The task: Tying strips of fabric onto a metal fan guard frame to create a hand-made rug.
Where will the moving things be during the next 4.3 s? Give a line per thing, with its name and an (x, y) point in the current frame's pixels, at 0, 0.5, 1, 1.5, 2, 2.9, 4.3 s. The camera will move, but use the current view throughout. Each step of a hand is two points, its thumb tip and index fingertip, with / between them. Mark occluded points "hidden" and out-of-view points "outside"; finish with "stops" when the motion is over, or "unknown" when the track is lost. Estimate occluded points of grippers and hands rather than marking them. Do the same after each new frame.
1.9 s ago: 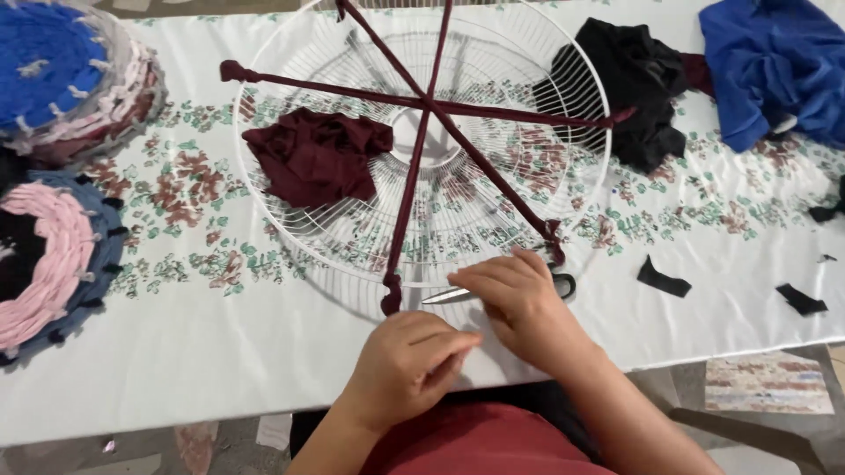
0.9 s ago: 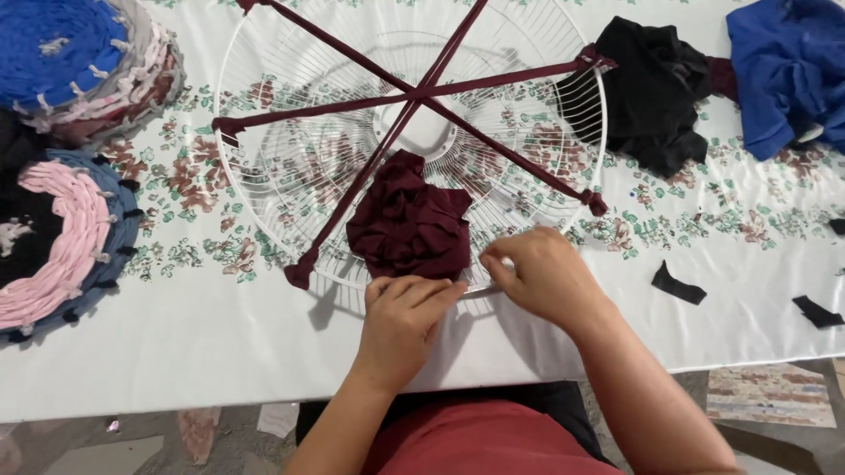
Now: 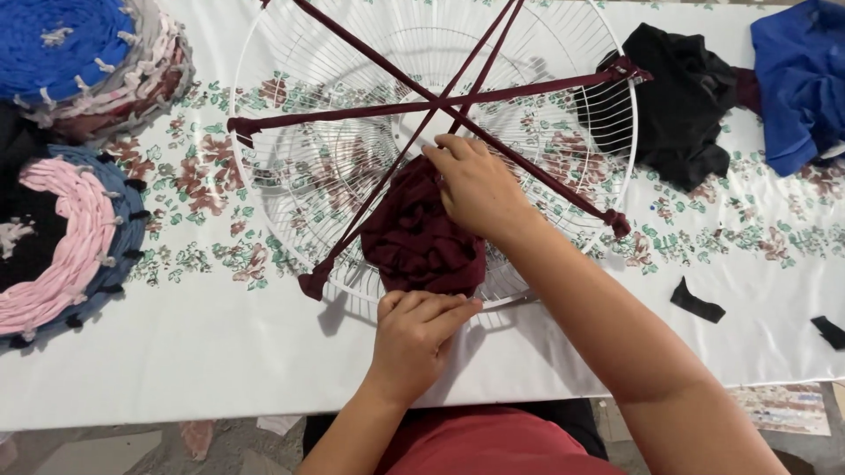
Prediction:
right hand: (448, 182)/(430, 145) (413, 187)/(389, 128) (473, 139)/(468, 112) (450, 183)/(438, 171) (512, 129)/(493, 116) (503, 119)/(501, 129) (464, 136)/(462, 119)

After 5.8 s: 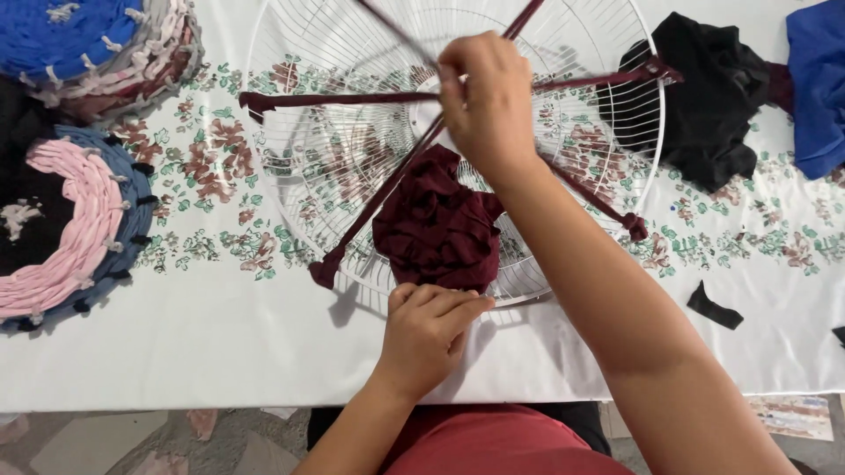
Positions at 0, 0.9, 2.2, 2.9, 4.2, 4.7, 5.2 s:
long maroon fabric strip: hidden hidden (535, 190) (547, 248) (487, 229) (506, 246) (491, 276)
left hand: (468, 318)/(489, 303) (468, 290)/(480, 258) (417, 209)/(433, 210) (409, 243)/(413, 271) (329, 212)/(364, 247) (325, 267)/(334, 306) (480, 281)/(478, 300)
right hand: (451, 66)/(447, 66) (503, 240)/(490, 226) (666, 180)/(645, 198) (736, 161)/(728, 207) (602, 179)/(601, 190) (790, 144)/(765, 189) (496, 272)/(474, 252)

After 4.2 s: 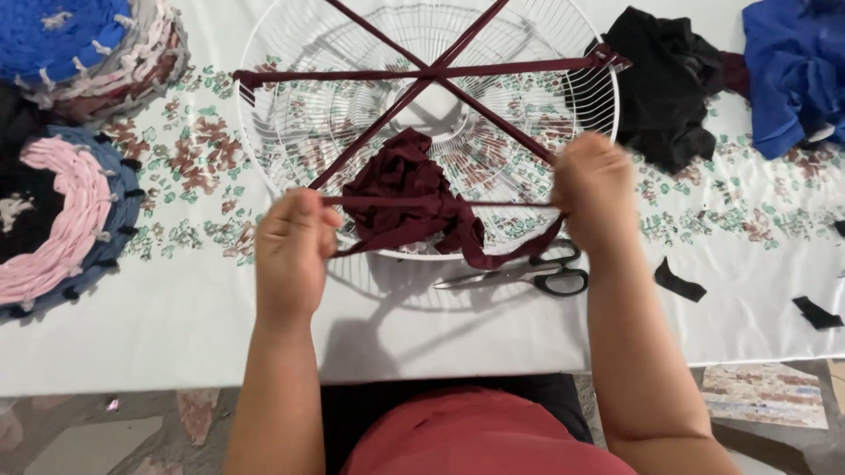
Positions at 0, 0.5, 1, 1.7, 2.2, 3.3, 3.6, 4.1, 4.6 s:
long maroon fabric strip: (456, 203) (469, 214) (455, 242) (453, 285) (459, 282) (469, 223) (467, 290) (476, 234) (459, 235)
left hand: (302, 187)/(338, 221) (299, 237)/(310, 276) (442, 244)/(444, 265) (367, 237)/(390, 243) (405, 262)/(427, 266) (335, 241)/(353, 276) (422, 244)/(429, 280) (371, 304)/(376, 311) (343, 247)/(359, 238)
right hand: (566, 155)/(565, 165) (729, 108)/(710, 152) (458, 236)/(442, 223) (508, 182)/(535, 177) (556, 163)/(530, 147) (660, 113)/(640, 158) (479, 172)/(530, 143) (641, 115)/(634, 161) (556, 157)/(576, 164)

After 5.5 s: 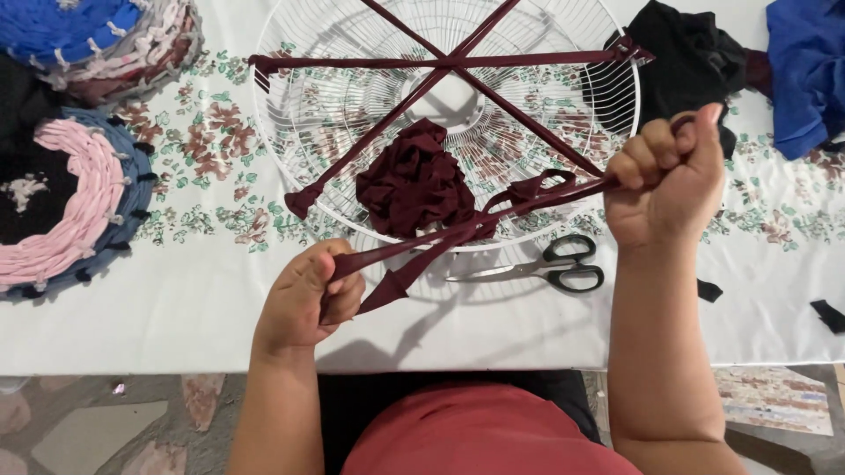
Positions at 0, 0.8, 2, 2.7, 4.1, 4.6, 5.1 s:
long maroon fabric strip: (475, 223) (471, 233) (476, 202) (465, 202) (512, 203) (475, 240) (495, 233)
left hand: (318, 258)/(333, 285) (364, 265)/(379, 298) (415, 260)/(433, 265) (417, 244)/(429, 259) (408, 204)/(359, 210) (466, 237)/(473, 220) (477, 247)/(473, 213)
right hand: (722, 112)/(694, 153) (666, 110)/(647, 159) (572, 111)/(554, 156) (492, 149)/(503, 131) (567, 185)/(537, 209) (498, 272)/(492, 298) (525, 216)/(537, 226)

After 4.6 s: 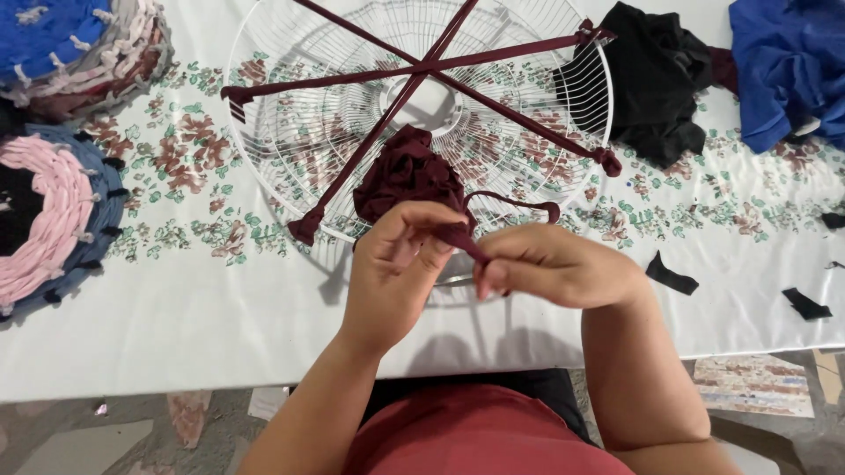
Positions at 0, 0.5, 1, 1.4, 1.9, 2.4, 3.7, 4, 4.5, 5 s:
bundle of maroon fabric: (408, 177) (408, 177) (408, 177) (408, 177) (415, 181) (370, 116) (383, 114) stops
long maroon fabric strip: (465, 243) (485, 236) (446, 248) (525, 191) (506, 275) (488, 259) (440, 191) (444, 181) (453, 212) (419, 152)
left hand: (455, 240)/(462, 222) (467, 251)/(462, 215) (441, 261)/(449, 276) (437, 274)/(452, 282) (465, 333)/(486, 325) (474, 327)/(491, 323) (464, 233)/(451, 215) (452, 188)/(455, 176) (441, 218)/(458, 214) (406, 162)/(424, 153)
right hand: (489, 274)/(483, 301) (515, 218)/(526, 228) (448, 295)/(418, 238) (685, 113)/(653, 104) (427, 208)/(426, 117) (416, 147)/(392, 73) (467, 238)/(454, 174) (488, 212)/(512, 140) (483, 292)/(470, 282) (527, 230)/(504, 262)

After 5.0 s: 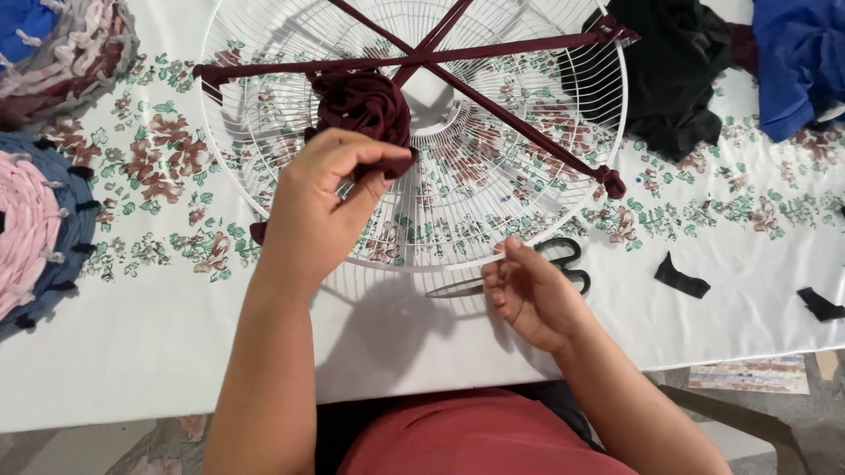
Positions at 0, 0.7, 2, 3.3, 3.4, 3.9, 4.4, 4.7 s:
long maroon fabric strip: (400, 161) (391, 109) (408, 195) (419, 200) (419, 200) (412, 189) (453, 262) (442, 239)
left hand: (385, 172)/(405, 162) (371, 112)/(397, 83) (433, 266)/(440, 272) (466, 272)/(458, 265) (464, 270)/(455, 267) (456, 254)/(457, 238) (442, 223)/(431, 221) (429, 218)/(413, 217)
right hand: (520, 234)/(496, 267) (478, 304)/(466, 268) (480, 314)/(453, 286) (476, 273)/(466, 281) (476, 273)/(466, 289) (475, 268)/(474, 285) (481, 307)/(481, 309) (478, 287)/(483, 295)

